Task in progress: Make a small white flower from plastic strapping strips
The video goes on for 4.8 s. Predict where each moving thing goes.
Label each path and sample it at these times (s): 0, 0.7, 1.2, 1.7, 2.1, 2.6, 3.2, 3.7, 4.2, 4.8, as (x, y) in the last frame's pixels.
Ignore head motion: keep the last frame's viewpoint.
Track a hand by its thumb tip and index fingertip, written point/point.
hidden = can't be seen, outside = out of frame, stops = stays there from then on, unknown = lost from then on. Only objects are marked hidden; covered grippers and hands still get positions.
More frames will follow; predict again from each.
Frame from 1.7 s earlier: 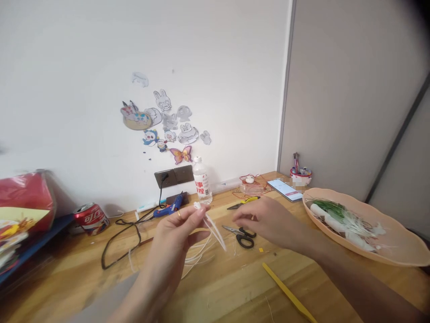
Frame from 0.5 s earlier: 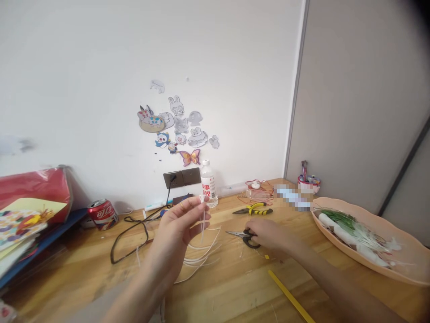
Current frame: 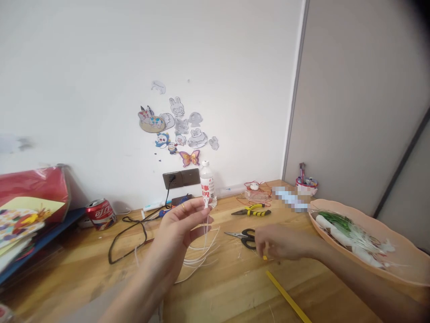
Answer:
white plastic strip flower: (206, 211) (240, 227) (215, 230) (239, 271) outside outside outside outside hidden (236, 299)
yellow tweezers: (288, 297) hidden hidden hidden (286, 306) (285, 321) outside outside outside (302, 309)
left hand: (210, 210)/(210, 202) (248, 233)/(249, 223) (218, 229)/(220, 220) (252, 279)/(244, 251) outside/(262, 315) unknown
right hand: (264, 256)/(260, 257) (269, 231)/(262, 226) (279, 260)/(276, 254) (271, 241)/(269, 245) (282, 308)/(259, 300) outside outside (288, 322)/outside outside (268, 315)/(254, 290)

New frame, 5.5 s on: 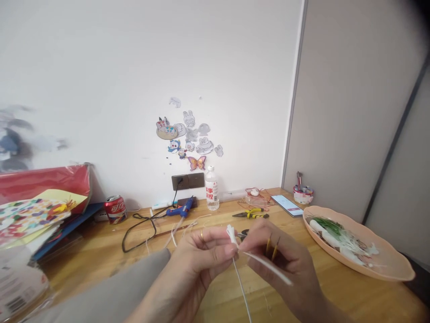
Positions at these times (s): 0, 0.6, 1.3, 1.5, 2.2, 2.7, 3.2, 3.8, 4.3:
white plastic strip flower: (236, 245) (226, 230) (233, 236) (227, 230) (230, 248) (232, 250) (231, 250) (232, 250) (237, 258)
yellow tweezers: (273, 249) (283, 247) (296, 304) (279, 301) (257, 288) (259, 291) (259, 287) (260, 289) (261, 309)
left hand: (238, 249)/(233, 238) (219, 229)/(215, 219) (249, 247)/(250, 271) (243, 242)/(243, 263) (246, 257)/(234, 268) (246, 261)/(235, 272) (247, 258)/(237, 271) (250, 259)/(236, 272) (255, 272)/(242, 283)
right hand: (247, 254)/(244, 258) (252, 245)/(251, 247) (263, 264)/(256, 265) (251, 296)/(244, 271) (291, 297)/(259, 279) outside/(260, 289) outside/(261, 287) outside/(264, 291) (283, 316)/(264, 298)

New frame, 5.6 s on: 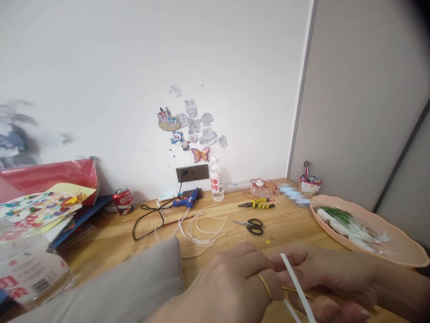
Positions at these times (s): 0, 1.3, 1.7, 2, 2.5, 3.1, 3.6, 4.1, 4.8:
white plastic strip flower: (296, 285) (251, 242) (255, 246) (267, 254) (236, 215) (236, 220) (249, 236) (263, 247) (253, 244)
yellow tweezers: (296, 292) (280, 275) (278, 269) (284, 270) (259, 234) (258, 247) (274, 261) (296, 284) (280, 268)
left hand: (277, 285)/(288, 299) (266, 253)/(256, 262) (265, 262)/(259, 280) (266, 263)/(266, 280) (248, 225)/(241, 235) (244, 229)/(241, 245) (261, 246)/(262, 261) (272, 258)/(271, 263) (263, 244)/(264, 273)
right hand: (271, 274)/(284, 302) (315, 287)/(283, 273) (293, 264)/(305, 282) (280, 262)/(303, 285) (289, 254)/(268, 237) (303, 277)/(267, 248) (297, 264)/(278, 270) (278, 258)/(282, 292) (308, 287)/(281, 269)

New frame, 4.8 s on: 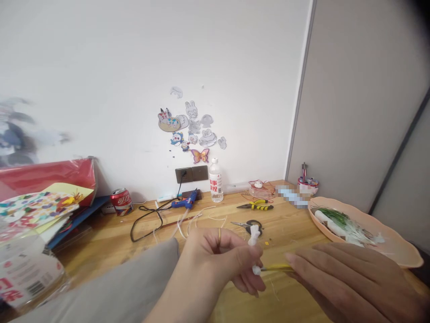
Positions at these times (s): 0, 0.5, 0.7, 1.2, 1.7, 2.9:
white plastic strip flower: (255, 244) (259, 249) (262, 252) (264, 251) (271, 265) (246, 238)
yellow tweezers: (281, 267) (282, 275) (284, 267) (280, 258) (289, 276) (271, 238)
left hand: (264, 244)/(265, 272) (267, 252)/(267, 284) (264, 248)/(274, 281) (275, 259)/(271, 269) (286, 285)/(274, 256) (253, 233)/(260, 234)
right hand: (308, 287)/(281, 269) (296, 280)/(278, 263) (299, 274)/(285, 271) (281, 257)/(306, 295) (287, 267)/outside (288, 243)/(276, 237)

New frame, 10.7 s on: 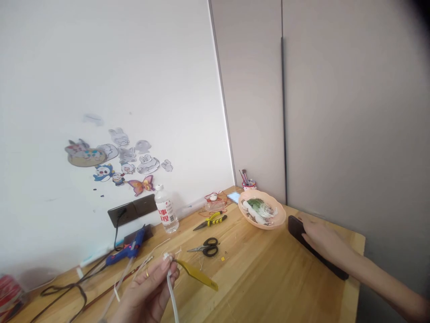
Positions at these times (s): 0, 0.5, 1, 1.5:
flat black case: (316, 247) (309, 245) (314, 247) (312, 237)
left hand: (167, 269)/(172, 257) (168, 267)/(173, 256) (166, 266)/(168, 255) (160, 267)/(163, 256)
right hand: (300, 229)/(299, 223) (319, 247)/(301, 231) (317, 240)/(306, 227) (319, 218)/(315, 215)

